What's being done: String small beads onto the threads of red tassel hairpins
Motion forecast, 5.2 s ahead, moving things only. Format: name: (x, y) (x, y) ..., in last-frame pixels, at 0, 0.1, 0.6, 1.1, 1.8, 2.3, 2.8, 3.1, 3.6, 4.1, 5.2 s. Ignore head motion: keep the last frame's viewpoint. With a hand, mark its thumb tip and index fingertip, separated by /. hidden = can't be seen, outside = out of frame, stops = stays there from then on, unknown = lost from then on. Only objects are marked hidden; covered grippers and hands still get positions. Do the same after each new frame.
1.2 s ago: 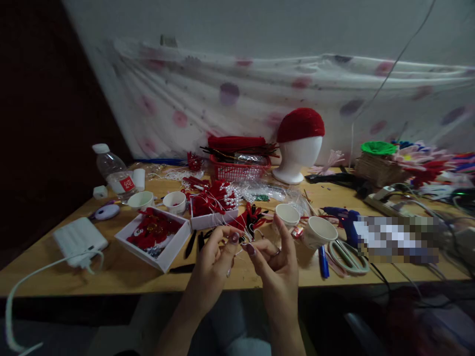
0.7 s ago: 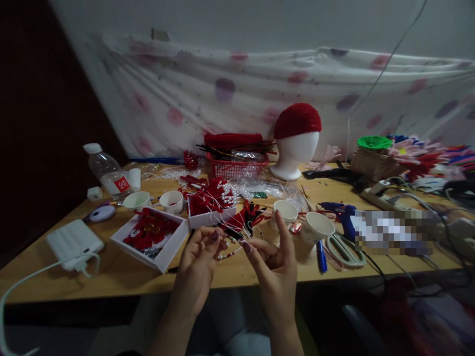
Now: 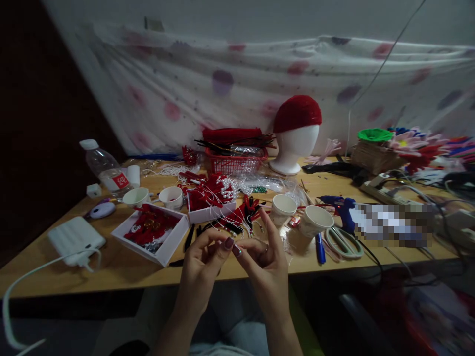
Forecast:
thin thread with small beads: (232, 241) (234, 243) (235, 241) (234, 238) (233, 256) (241, 251) (240, 252) (230, 253) (210, 244) (224, 251) (229, 241)
left hand: (231, 239)/(229, 247) (233, 241)/(231, 249) (233, 241)/(231, 250) (231, 239)/(228, 246) (241, 246)/(234, 261) (245, 248)/(239, 260) (245, 246)/(236, 259) (240, 240)/(230, 256) (215, 232)/(205, 242) (229, 237)/(220, 247) (233, 241)/(227, 253)
right hand: (235, 244)/(261, 210) (238, 244)/(262, 211) (243, 242)/(269, 213) (243, 243)/(273, 215) (256, 240)/(271, 208) (252, 240)/(269, 208) (248, 242)/(265, 212) (257, 237)/(268, 216) (259, 229)/(261, 214) (231, 260)/(257, 217) (253, 245)/(268, 220)

